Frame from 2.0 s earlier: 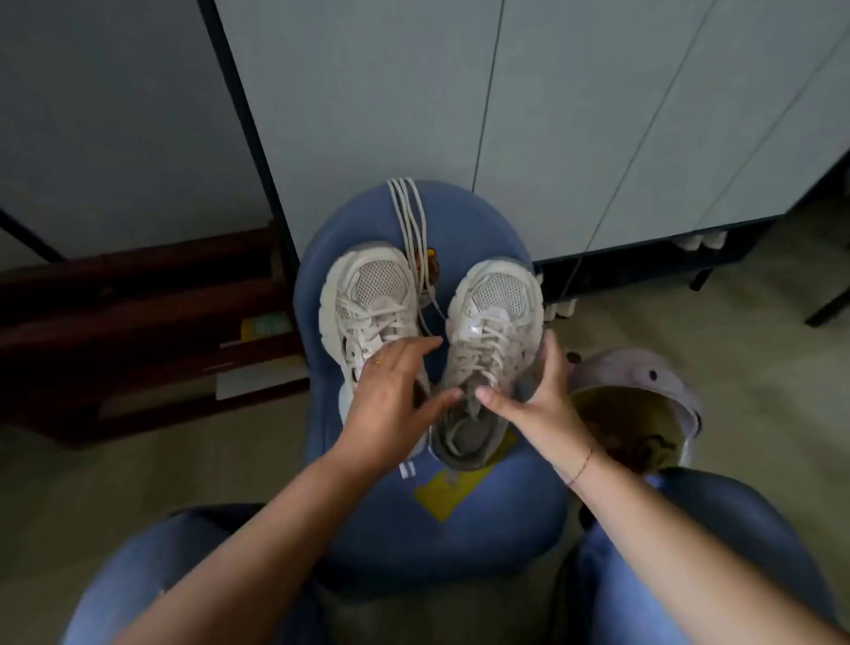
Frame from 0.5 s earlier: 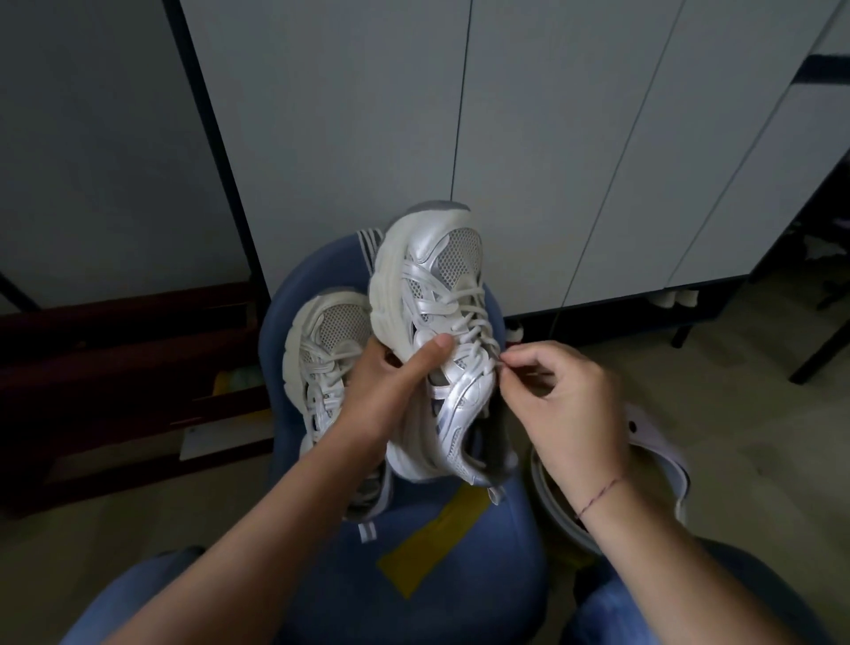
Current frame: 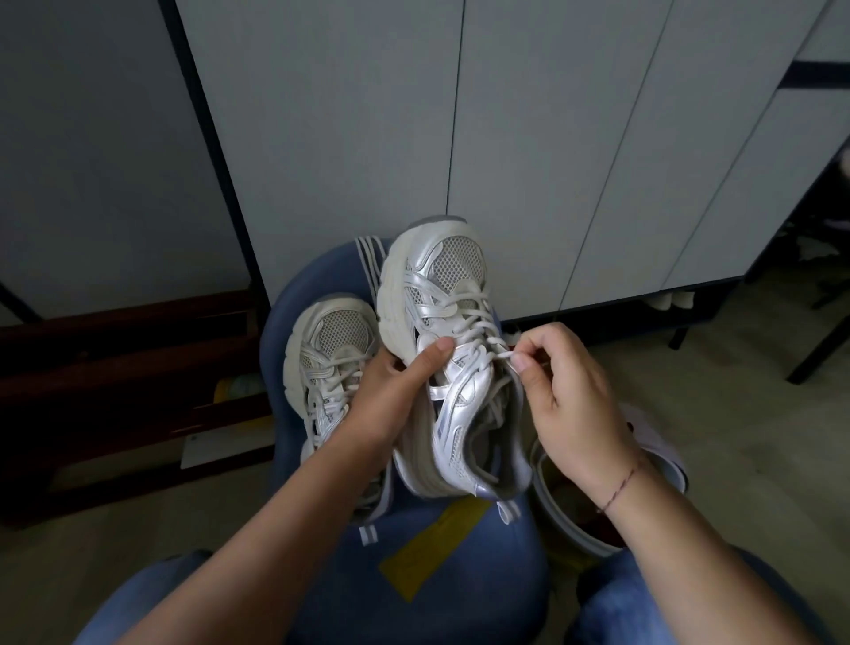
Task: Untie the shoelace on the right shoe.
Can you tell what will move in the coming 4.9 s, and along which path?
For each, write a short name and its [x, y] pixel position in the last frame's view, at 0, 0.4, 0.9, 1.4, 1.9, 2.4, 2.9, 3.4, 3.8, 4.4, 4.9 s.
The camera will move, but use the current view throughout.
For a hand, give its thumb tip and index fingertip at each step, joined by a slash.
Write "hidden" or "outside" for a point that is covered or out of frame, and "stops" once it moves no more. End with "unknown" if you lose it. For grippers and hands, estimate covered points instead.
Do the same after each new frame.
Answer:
white and silver sneaker: [452, 352] [455, 363] [452, 362] [444, 361] [446, 364] [443, 360] [442, 356] [440, 357] [440, 358] [428, 348] [444, 378]
white shoelace: [483, 338] [484, 349] [492, 347] [491, 342] [494, 346] [499, 345] [505, 355] [498, 353] [490, 353] [474, 348] [474, 367]
left hand: [455, 343]/[443, 316] [461, 356]/[451, 332] [449, 352]/[452, 339] [441, 346]/[444, 340] [444, 352]/[447, 338] [447, 348]/[441, 338] [439, 348]/[440, 337] [442, 345]/[438, 337] [445, 348]/[439, 336] [420, 329]/[429, 327] [448, 348]/[441, 339]
right hand: [517, 350]/[517, 359] [497, 374]/[521, 380] [521, 352]/[516, 362] [514, 360]/[505, 361] [524, 361]/[504, 357] [547, 350]/[524, 352] [578, 323]/[576, 327] [546, 344]/[536, 348] [511, 365]/[510, 372] [517, 363]/[521, 389] [483, 393]/[478, 388]

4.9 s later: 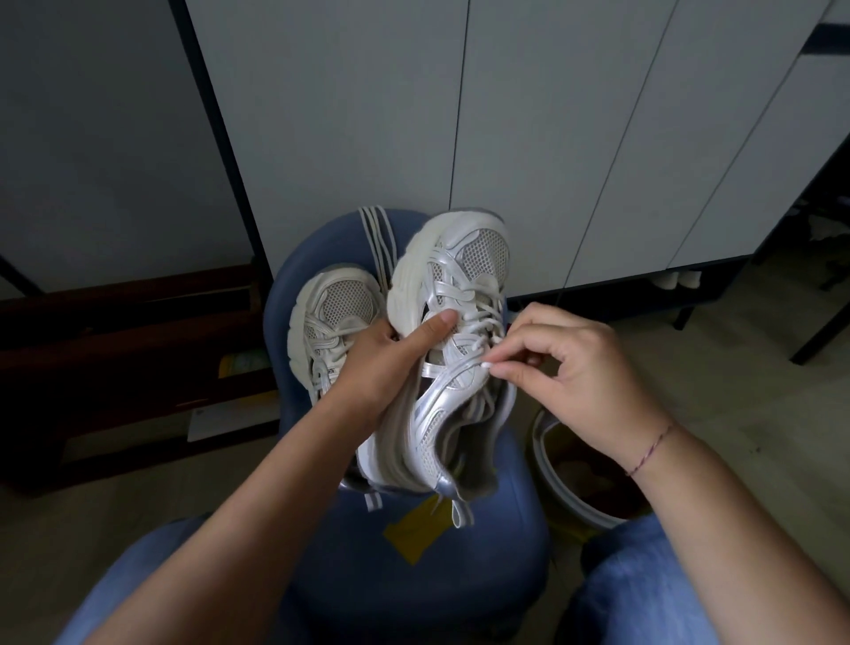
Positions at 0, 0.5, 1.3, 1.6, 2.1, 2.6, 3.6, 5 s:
white and silver sneaker: [449, 348] [443, 339] [440, 342] [443, 337] [442, 345] [445, 346] [445, 346] [441, 328]
white shoelace: [481, 335] [486, 335] [488, 340] [494, 333] [478, 333] [488, 345] [482, 340] [473, 316]
left hand: [454, 317]/[446, 310] [446, 313]/[436, 301] [448, 318]/[433, 307] [447, 314]/[436, 307] [455, 321]/[439, 308] [450, 321]/[435, 310] [451, 324]/[443, 314] [433, 293]/[436, 291]
right hand: [489, 361]/[484, 355] [514, 318]/[506, 315] [505, 321]/[502, 328] [544, 290]/[545, 311] [473, 340]/[498, 354] [530, 312]/[533, 314] [458, 381]/[494, 346] [483, 334]/[489, 331]

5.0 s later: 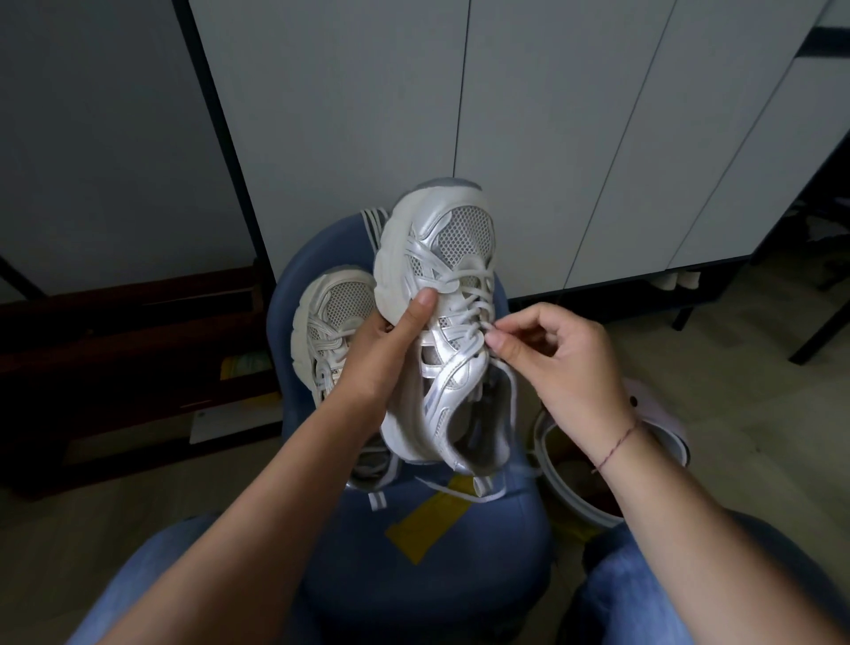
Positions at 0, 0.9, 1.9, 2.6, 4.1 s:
white and silver sneaker: [444, 328] [456, 336] [457, 344] [440, 330] [441, 336]
white shoelace: [475, 317] [500, 334] [502, 339] [488, 318] [495, 319]
left hand: [437, 294]/[439, 292] [449, 301]/[442, 295] [458, 305]/[443, 298] [431, 289]/[432, 297] [429, 296]/[432, 302]
right hand: [486, 334]/[492, 331] [517, 329]/[522, 347] [517, 344]/[498, 343] [513, 329]/[504, 330] [524, 320]/[511, 329]

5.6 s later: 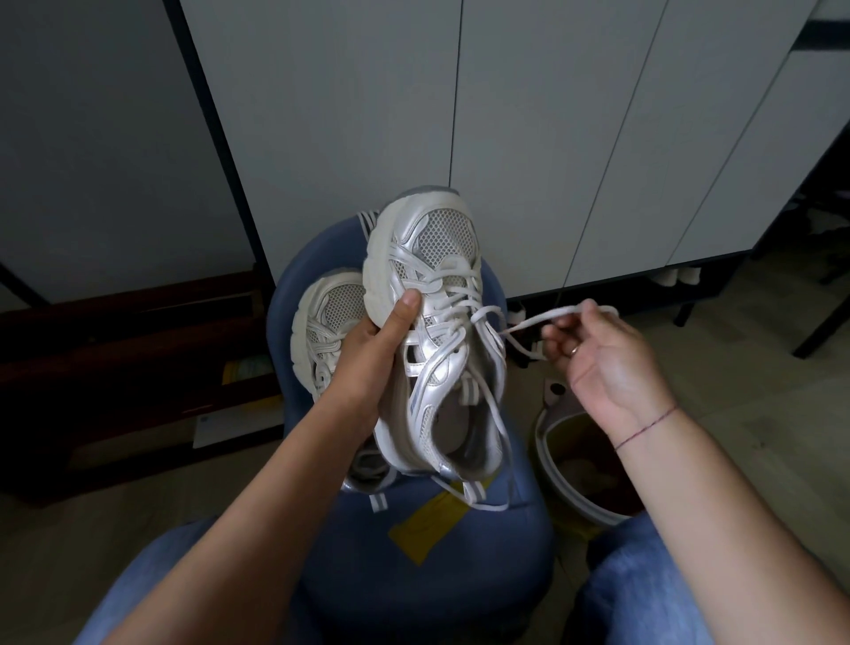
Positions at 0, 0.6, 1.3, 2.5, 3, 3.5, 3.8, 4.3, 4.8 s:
white and silver sneaker: [433, 334] [426, 328] [438, 379] [454, 366] [455, 368] [454, 367] [453, 356] stops
white shoelace: [497, 323] [472, 319] [463, 362] [494, 348] [486, 342] [487, 338] [502, 342] [483, 339] [495, 345]
left hand: [422, 295]/[425, 301] [418, 289]/[420, 291] [446, 323]/[433, 334] [461, 321]/[455, 328] [463, 327]/[454, 333] [466, 321]/[453, 327] [453, 315]/[450, 317] stops
right hand: [581, 300]/[573, 308] [517, 329]/[505, 336] [465, 371]/[476, 376] [517, 320]/[523, 335] [473, 353]/[498, 372] [488, 335]/[514, 359] [543, 282]/[544, 322] [474, 346]/[499, 368] [508, 341]/[497, 343]

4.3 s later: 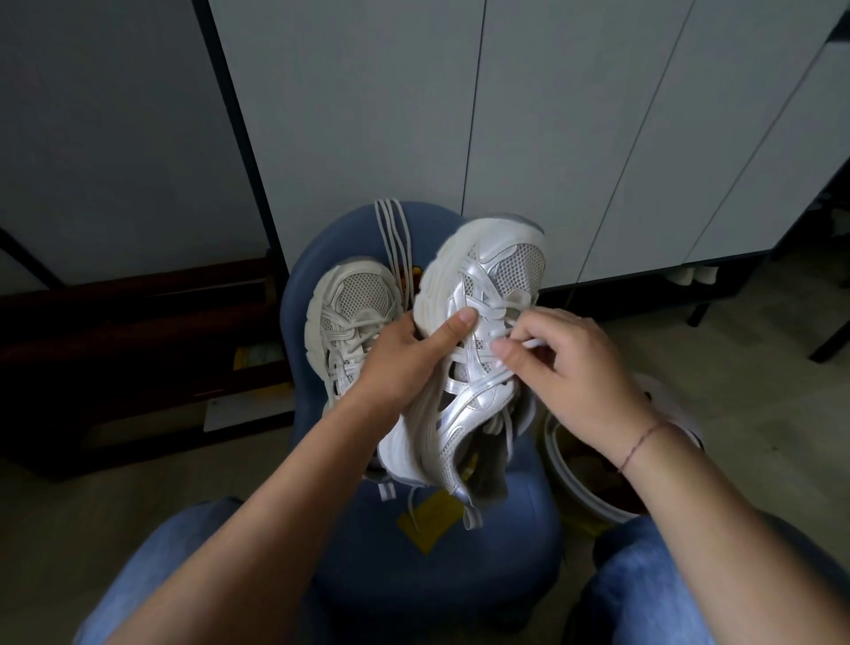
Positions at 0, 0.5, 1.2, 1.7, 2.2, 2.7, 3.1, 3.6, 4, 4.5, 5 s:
white and silver sneaker: [469, 355] [468, 351] [468, 351] [468, 340] [469, 351] [463, 331] [463, 336] [469, 338] [479, 345] [464, 339] [462, 342]
white shoelace: [501, 331] [512, 337] [511, 347] [515, 329] [506, 338] [499, 320] [492, 312] [505, 309] [520, 315] [506, 306] [510, 301]
left hand: [478, 313]/[471, 314] [473, 309]/[466, 310] [473, 311]/[466, 307] [465, 297]/[461, 298] [474, 311]/[466, 309] [446, 292]/[456, 298] [455, 292]/[459, 296] [458, 292]/[460, 296] [463, 300]/[468, 300] [446, 292]/[463, 305] [446, 295]/[459, 303]
right hand: [491, 337]/[516, 361] [525, 333]/[513, 336] [537, 314]/[536, 330] [577, 280]/[581, 322] [489, 344]/[526, 349] [537, 316]/[548, 332] [501, 331]/[511, 329] [534, 309]/[534, 327] [562, 295]/[567, 311] [547, 307]/[531, 323] [522, 325]/[516, 315]

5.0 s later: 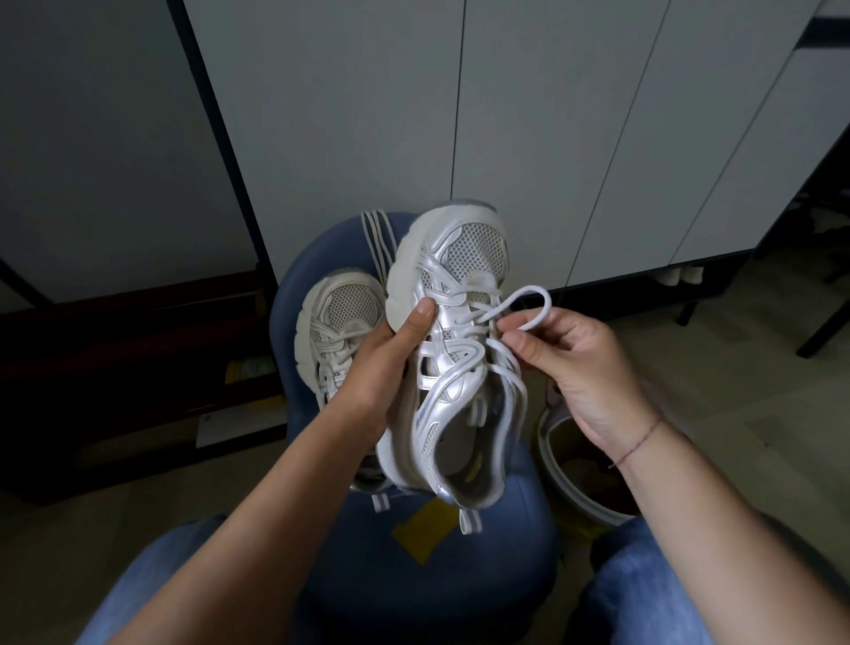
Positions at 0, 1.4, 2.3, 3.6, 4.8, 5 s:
white and silver sneaker: [450, 350] [443, 345] [444, 343] [418, 326] [456, 361] [457, 359]
white shoelace: [494, 309] [489, 313] [493, 320] [456, 300] [475, 324] [479, 324]
left hand: [432, 305]/[447, 311] [422, 300]/[441, 312] [422, 299]/[440, 310] [396, 284]/[415, 293] [456, 313]/[444, 307] [453, 311]/[445, 307]
right hand: [506, 332]/[501, 322] [513, 323]/[495, 324] [543, 305]/[536, 304] [517, 366]/[509, 384] [470, 342]/[500, 359] [485, 329]/[502, 351]

